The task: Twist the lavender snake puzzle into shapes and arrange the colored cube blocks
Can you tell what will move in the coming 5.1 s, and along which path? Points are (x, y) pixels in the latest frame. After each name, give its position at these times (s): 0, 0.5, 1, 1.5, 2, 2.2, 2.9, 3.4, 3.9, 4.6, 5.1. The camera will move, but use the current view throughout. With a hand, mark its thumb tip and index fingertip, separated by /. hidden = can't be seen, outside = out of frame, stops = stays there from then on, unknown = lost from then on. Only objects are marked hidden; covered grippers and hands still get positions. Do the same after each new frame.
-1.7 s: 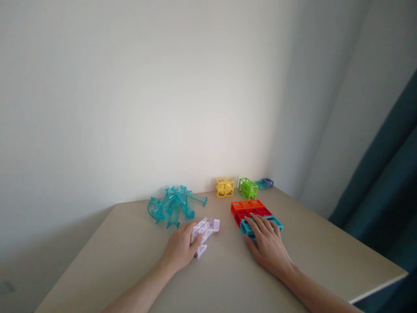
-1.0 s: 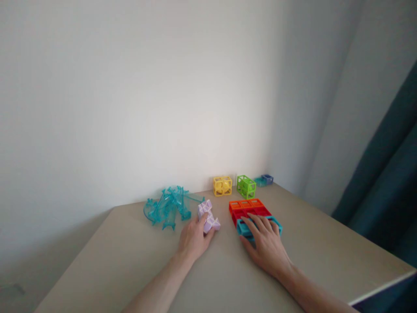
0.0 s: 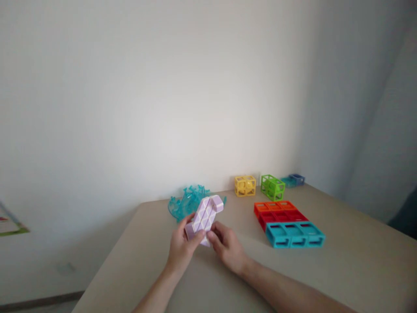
lavender snake puzzle: (205, 217) (199, 224) (200, 229) (194, 224) (189, 222) (191, 224) (190, 223) (191, 224) (190, 224) (185, 223) (190, 228)
left hand: (205, 230)/(198, 217) (213, 239)/(210, 235) (214, 242)/(210, 236) (204, 230)/(202, 225) (203, 229)/(199, 224) (205, 229)/(202, 222) (206, 229)/(205, 224) (207, 230)/(200, 220) (205, 230)/(200, 222) (201, 228)/(198, 221) (199, 232)/(199, 225)
right hand: (208, 229)/(210, 238) (212, 228)/(221, 243) (215, 224)/(217, 241) (209, 240)/(210, 238) (208, 234)/(215, 259) (204, 239)/(214, 254) (210, 238)/(206, 257) (217, 231)/(217, 251) (205, 241)/(209, 253) (213, 233)/(208, 250) (213, 238)/(212, 265)

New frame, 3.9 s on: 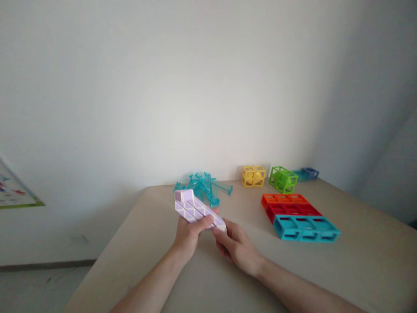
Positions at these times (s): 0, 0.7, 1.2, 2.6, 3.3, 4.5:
lavender snake puzzle: (197, 210) (192, 209) (197, 214) (215, 256) (212, 256) (211, 251)
left hand: (213, 217)/(207, 208) (209, 214)/(205, 207) (206, 218)/(206, 211) (210, 222)/(211, 217) (206, 214)/(211, 218) (211, 216)/(215, 214)
right hand: (212, 227)/(215, 238) (221, 220)/(215, 237) (220, 225)/(219, 251) (214, 237)/(211, 238) (218, 232)/(220, 250) (217, 230)/(216, 233)

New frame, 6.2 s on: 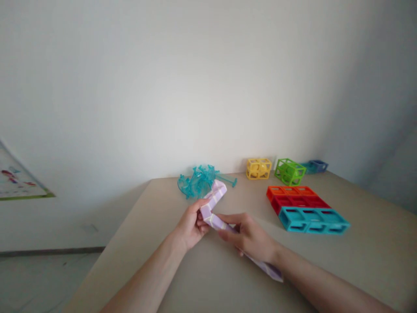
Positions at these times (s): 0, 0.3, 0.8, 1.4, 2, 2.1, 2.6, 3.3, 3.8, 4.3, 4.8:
lavender snake puzzle: (215, 217) (212, 210) (214, 208) (222, 232) (224, 241) (234, 238) (274, 212) (279, 229) (273, 216) (269, 200) (252, 195)
left hand: (208, 200)/(205, 208) (207, 197)/(205, 206) (204, 195)/(203, 199) (189, 187)/(191, 197) (207, 201)/(205, 201) (208, 202)/(205, 201) (211, 202)/(210, 204) (221, 211)/(216, 205) (214, 208)/(215, 204) (221, 227)/(227, 214) (230, 230)/(230, 221)
right hand: (219, 231)/(210, 225) (226, 229)/(214, 212) (223, 224)/(213, 206) (219, 237)/(222, 239) (219, 225)/(224, 250) (227, 216)/(230, 242) (238, 211)/(237, 213) (230, 212)/(225, 222) (238, 204)/(228, 223) (252, 199)/(256, 219) (237, 205)/(235, 219)

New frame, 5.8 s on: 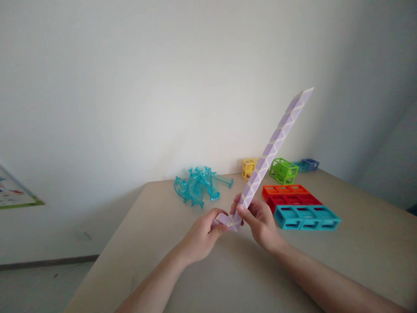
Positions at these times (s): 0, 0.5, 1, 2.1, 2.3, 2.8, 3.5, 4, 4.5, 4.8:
lavender snake puzzle: (257, 178) (264, 174) (249, 187) (247, 196) (248, 193) (249, 193) (252, 190) (245, 193) (249, 196) (250, 195)
left hand: (230, 224)/(229, 221) (220, 213)/(221, 228) (232, 228)/(246, 251) (222, 216)/(228, 219) (218, 211)/(227, 222) (226, 213)/(229, 229) (229, 220)/(230, 216) (223, 214)/(227, 212) (226, 218)/(222, 211) (221, 214)/(223, 210)
right hand: (236, 205)/(235, 203) (236, 215)/(231, 213) (244, 196)/(236, 197) (247, 195)/(239, 194) (242, 198)/(238, 196) (244, 196)/(240, 197) (242, 195)/(239, 197) (237, 199)/(235, 198) (235, 202)/(235, 203) (236, 203)/(236, 201)

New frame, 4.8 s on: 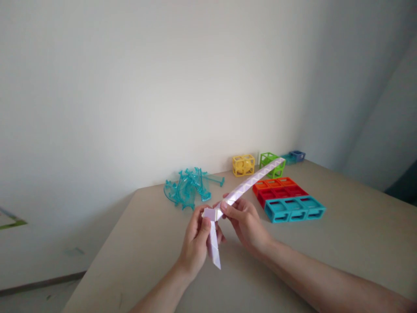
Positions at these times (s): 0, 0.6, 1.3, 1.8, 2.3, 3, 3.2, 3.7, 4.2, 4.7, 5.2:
lavender snake puzzle: (237, 193) (244, 188) (252, 188) (250, 189) (258, 221) (262, 195) (246, 184) (248, 185) (259, 176) (225, 191) (233, 195)
left hand: (209, 216)/(212, 211) (212, 213)/(218, 211) (211, 224)/(213, 218) (209, 227)/(210, 219) (206, 211)/(214, 219) (211, 218)/(218, 223) (215, 229)/(234, 239) (219, 235)/(235, 237) (222, 226)/(227, 237) (227, 255)/(237, 277) (215, 230)/(231, 235)
right hand: (222, 204)/(224, 201) (220, 204)/(227, 196) (228, 214)/(230, 199) (227, 219)/(227, 203) (222, 220)/(226, 210) (232, 209)/(224, 203) (233, 203)/(225, 202) (233, 203)/(226, 201) (234, 203)/(226, 194) (228, 211)/(212, 205) (233, 193)/(225, 188)

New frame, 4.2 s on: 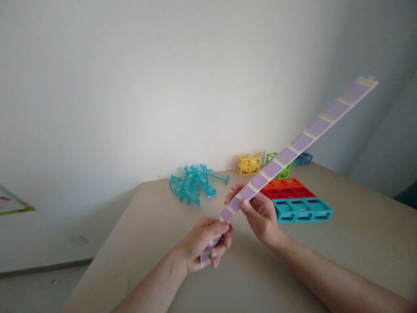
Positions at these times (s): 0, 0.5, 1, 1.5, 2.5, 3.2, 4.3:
lavender snake puzzle: (267, 175) (231, 189) (240, 193) (253, 175) (192, 164) (187, 169) (187, 169)
orange, red and blue cube block slab: (293, 199) (293, 199) (293, 199) (293, 199) (293, 199) (293, 199) (268, 213)
left hand: (229, 222)/(233, 233) (234, 250)/(243, 272) (223, 225)/(238, 231) (227, 222)/(222, 227) (163, 173)/(161, 169) (224, 213)/(233, 207) (240, 236)/(247, 215)
right hand: (243, 200)/(234, 191) (237, 207)/(220, 201) (242, 190)/(234, 185) (242, 183)/(238, 177) (212, 212)/(208, 208) (247, 186)/(239, 184) (264, 161)/(262, 153)

